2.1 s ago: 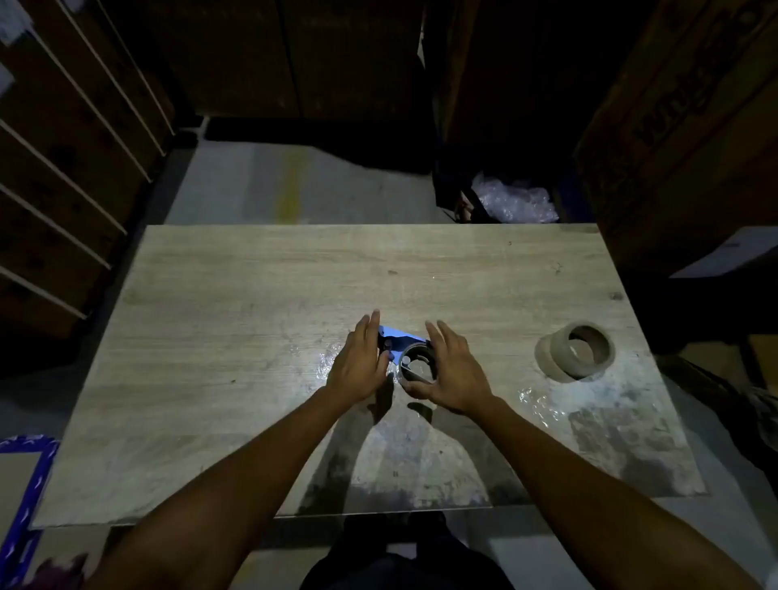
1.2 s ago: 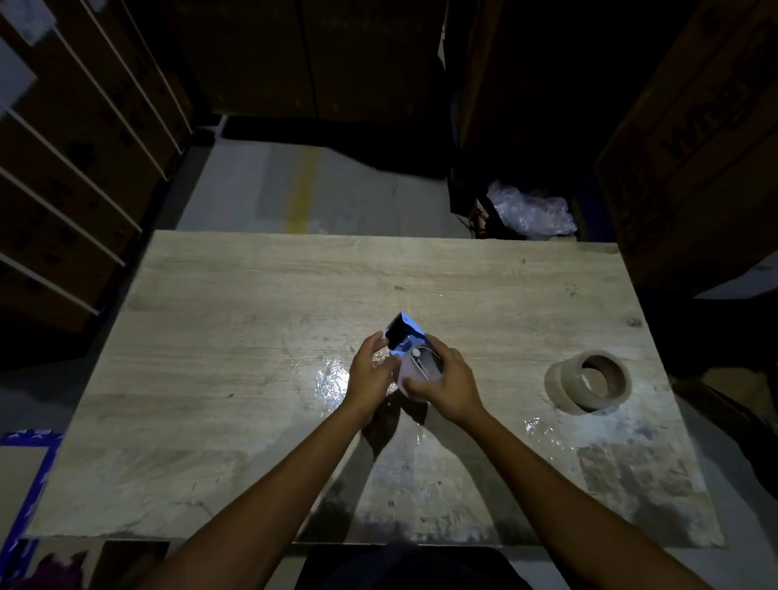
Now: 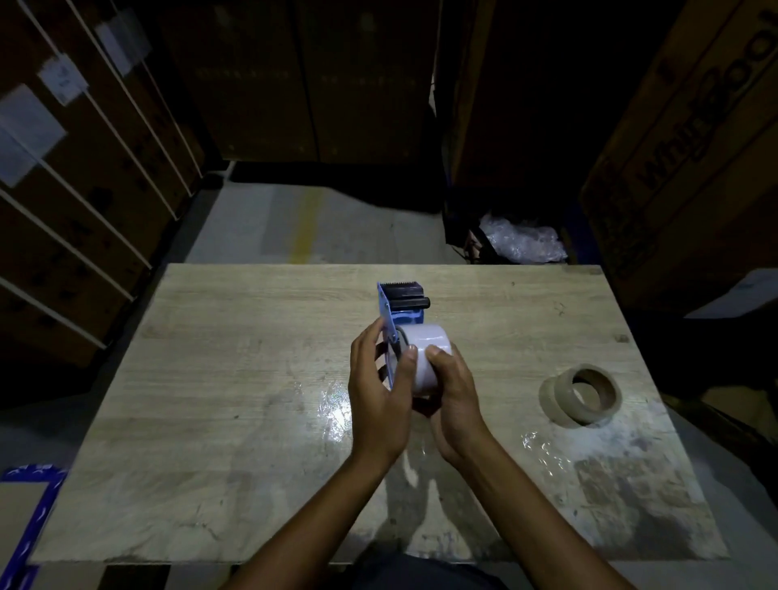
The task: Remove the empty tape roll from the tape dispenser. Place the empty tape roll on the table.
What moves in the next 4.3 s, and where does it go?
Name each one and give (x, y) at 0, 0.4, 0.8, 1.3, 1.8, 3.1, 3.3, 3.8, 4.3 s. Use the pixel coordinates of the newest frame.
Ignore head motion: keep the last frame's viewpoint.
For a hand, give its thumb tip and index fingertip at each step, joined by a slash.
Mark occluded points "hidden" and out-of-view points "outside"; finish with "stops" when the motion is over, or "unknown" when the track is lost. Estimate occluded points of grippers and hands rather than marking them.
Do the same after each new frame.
blue tape dispenser: (402, 319) (422, 321) (419, 331) (428, 339) (431, 348) (372, 347) (364, 352) (371, 359) (383, 394)
empty tape roll: (423, 356) (421, 364) (401, 366) (409, 383) (428, 385) (404, 367) (413, 364) (445, 359) (435, 391)
left hand: (411, 348)/(389, 315) (422, 343)/(426, 327) (401, 338)/(417, 333) (404, 319)/(427, 346) (404, 328)/(427, 348) (361, 343)/(393, 338) (358, 343)/(391, 343) (347, 347)/(366, 360) (366, 379)/(380, 393)
right hand: (422, 351)/(416, 332) (397, 380)/(454, 327) (417, 379)/(438, 338) (437, 376)/(444, 344) (486, 327)/(461, 323) (377, 391)/(410, 321) (397, 371)/(425, 317) (455, 344)/(434, 348) (450, 374)/(428, 377)

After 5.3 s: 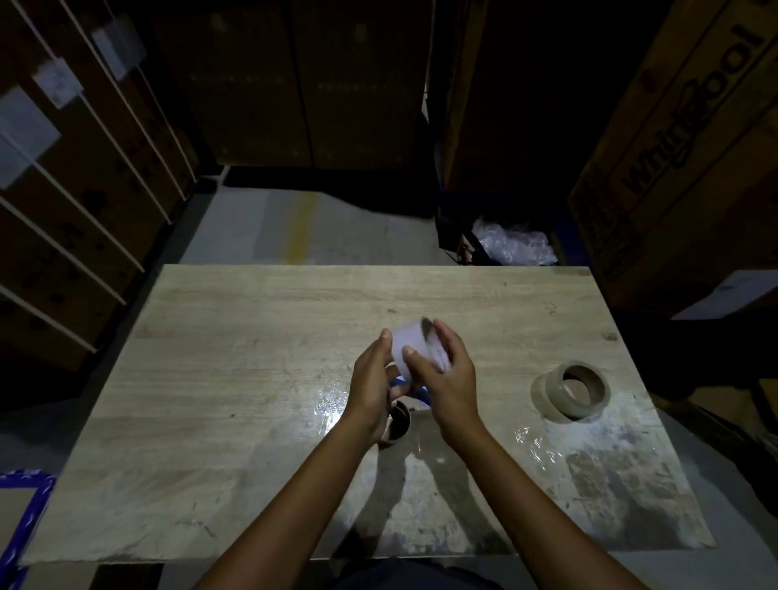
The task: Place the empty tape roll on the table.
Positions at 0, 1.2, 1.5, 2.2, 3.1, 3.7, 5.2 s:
empty tape roll: (418, 349) (431, 331) (435, 332) (412, 334) (411, 323) (384, 318) (558, 320)
left hand: (388, 334)/(409, 339) (416, 344)/(430, 334) (411, 318)/(429, 322) (399, 305)/(437, 308) (385, 307)/(416, 321) (393, 319)/(362, 272) (539, 319)/(543, 312)
right hand: (406, 352)/(431, 324) (440, 335)/(442, 299) (432, 356)/(450, 299) (412, 342)/(431, 294) (400, 262)/(414, 309) (401, 317)/(382, 316) (548, 331)/(579, 300)

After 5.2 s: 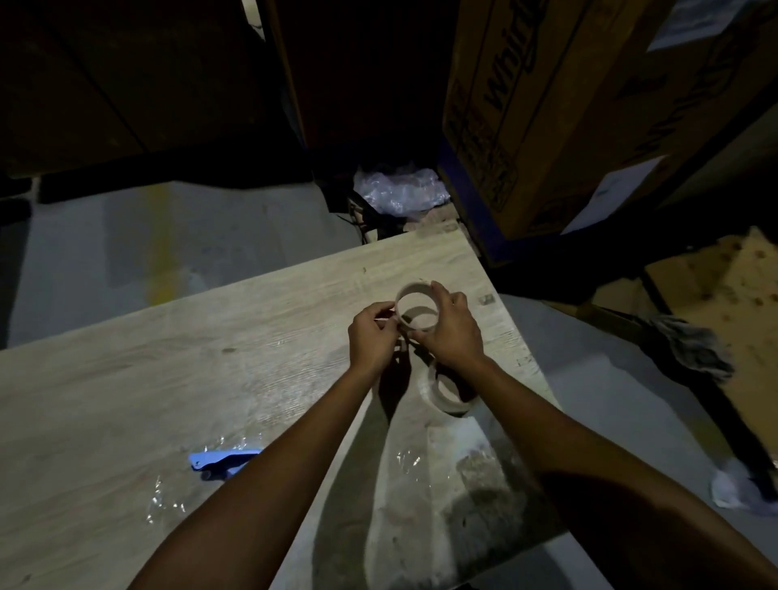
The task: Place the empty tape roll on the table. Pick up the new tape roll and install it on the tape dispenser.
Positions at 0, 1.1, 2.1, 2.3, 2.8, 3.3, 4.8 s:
blue tape dispenser: (229, 465) (229, 465) (229, 465) (229, 465) (229, 465) (229, 465) (229, 483)
full clear tape roll: (451, 389) (456, 380) (277, 433) (185, 457) outside outside (217, 545)
left hand: (393, 318)/(397, 306) (429, 383)/(434, 368) (249, 432)/(278, 422) (162, 454)/(194, 452) (40, 494)/(94, 468) outside/(58, 472) (177, 526)/(183, 503)
right hand: (406, 329)/(434, 280) (435, 409)/(473, 345) (263, 464)/(325, 358) (153, 491)/(222, 378) outside outside (179, 566)/(245, 473)

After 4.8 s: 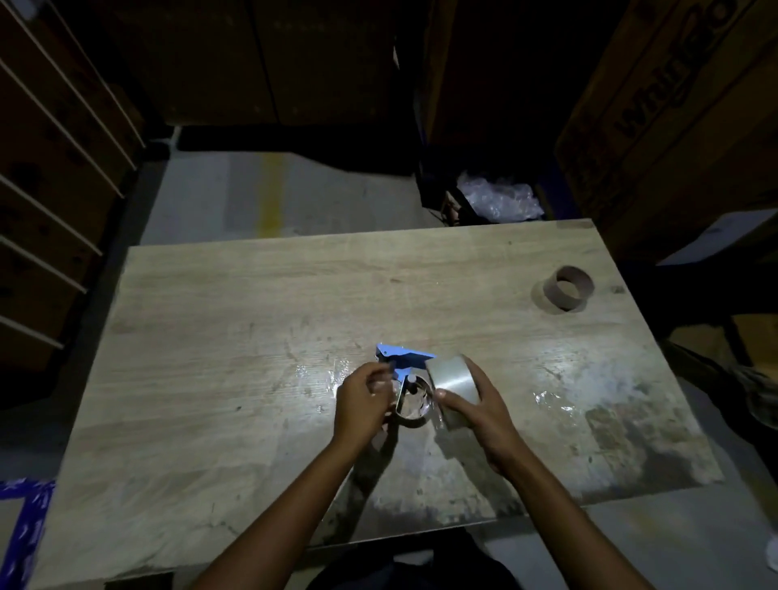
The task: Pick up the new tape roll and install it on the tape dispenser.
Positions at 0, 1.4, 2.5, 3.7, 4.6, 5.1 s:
blue tape dispenser: (405, 375) (435, 318) (431, 271) (412, 288) (372, 310) (369, 312)
full clear tape roll: (453, 389) (497, 330) (478, 331) (436, 354) (388, 383) (380, 380)
left hand: (387, 386)/(392, 370) (417, 305)/(437, 308) (452, 286)/(475, 285) (408, 310)/(434, 310) (367, 319)/(390, 335) (376, 390)/(373, 318)
right hand: (433, 392)/(453, 355) (497, 320)/(472, 316) (462, 366)/(501, 266) (433, 337)/(427, 309) (372, 355)/(367, 349) (377, 349)/(366, 341)

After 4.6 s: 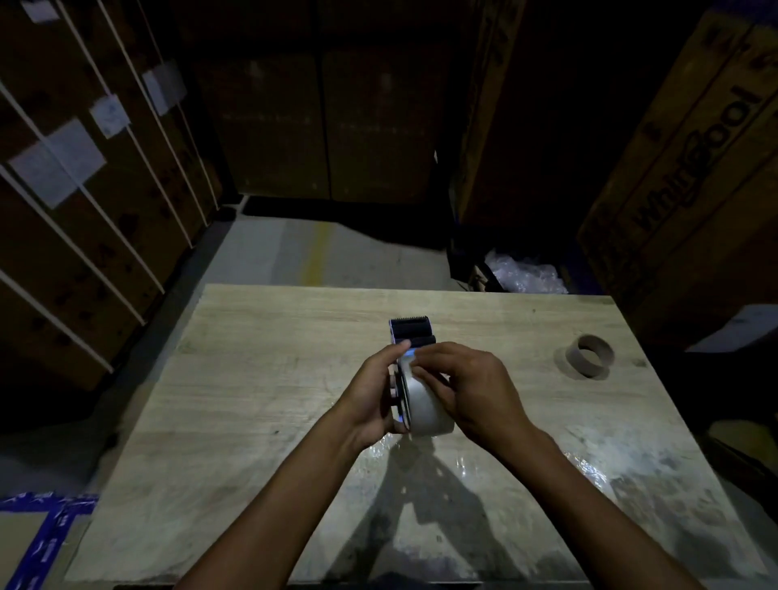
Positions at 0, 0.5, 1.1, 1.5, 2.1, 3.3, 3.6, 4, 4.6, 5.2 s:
blue tape dispenser: (411, 346) (406, 347) (408, 342) (423, 340) (459, 338) (494, 319) (498, 305) (506, 317) (522, 332) (515, 323)
full clear tape roll: (425, 399) (418, 397) (415, 391) (428, 390) (469, 395) (495, 377) (493, 366) (503, 380) (523, 391) (520, 383)
left hand: (411, 345)/(427, 363) (415, 403)/(414, 348) (414, 402)/(410, 341) (425, 402)/(423, 339) (486, 385)/(459, 342) (525, 353)/(504, 300) (522, 308)/(508, 284) (535, 335)/(512, 293) (530, 340)/(518, 272) (522, 342)/(509, 299)
right hand: (416, 370)/(411, 366) (419, 369)/(409, 362) (419, 352)/(418, 347) (433, 359)/(433, 358) (470, 342)/(471, 342) (500, 279)/(507, 278) (505, 254)/(507, 263) (506, 261)/(516, 277) (512, 293)/(511, 308) (519, 284)/(501, 306)

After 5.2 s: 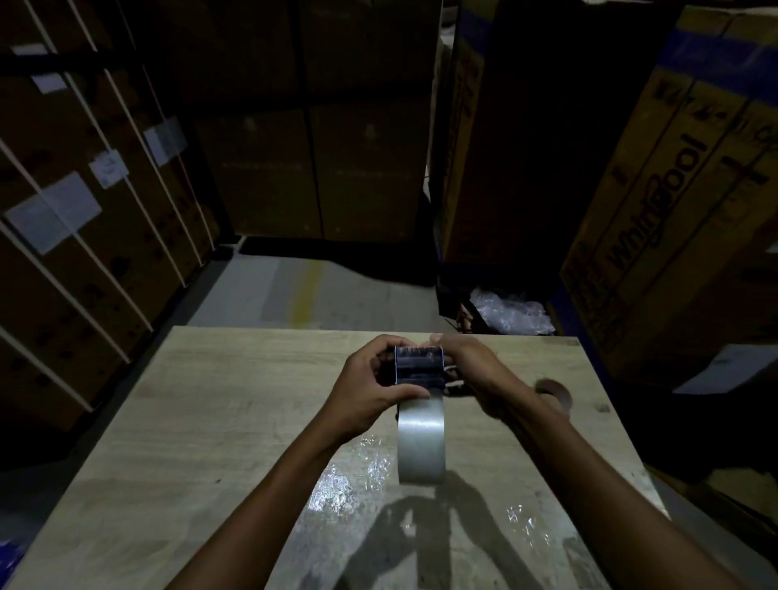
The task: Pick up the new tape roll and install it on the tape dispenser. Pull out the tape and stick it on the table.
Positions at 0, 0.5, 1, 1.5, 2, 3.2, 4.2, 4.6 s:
blue tape dispenser: (419, 376) (409, 370) (415, 388) (413, 415) (417, 435) (406, 474) (402, 489) (401, 487)
full clear tape roll: (421, 438) (423, 433) (442, 449) (456, 451) (448, 459) (428, 494) (416, 512) (415, 509)
left hand: (425, 395)/(415, 351) (418, 372)/(407, 345) (389, 350)/(403, 365) (385, 392)/(389, 397) (383, 432)/(382, 442) (382, 487)/(388, 473) (383, 482)/(383, 480) (387, 531)/(387, 486)
right hand: (431, 335)/(417, 357) (434, 386)/(398, 396) (434, 400)/(399, 419) (440, 398)/(425, 410) (421, 416)/(428, 428) (402, 484)/(415, 468) (407, 507)/(411, 486) (397, 500)/(412, 489)

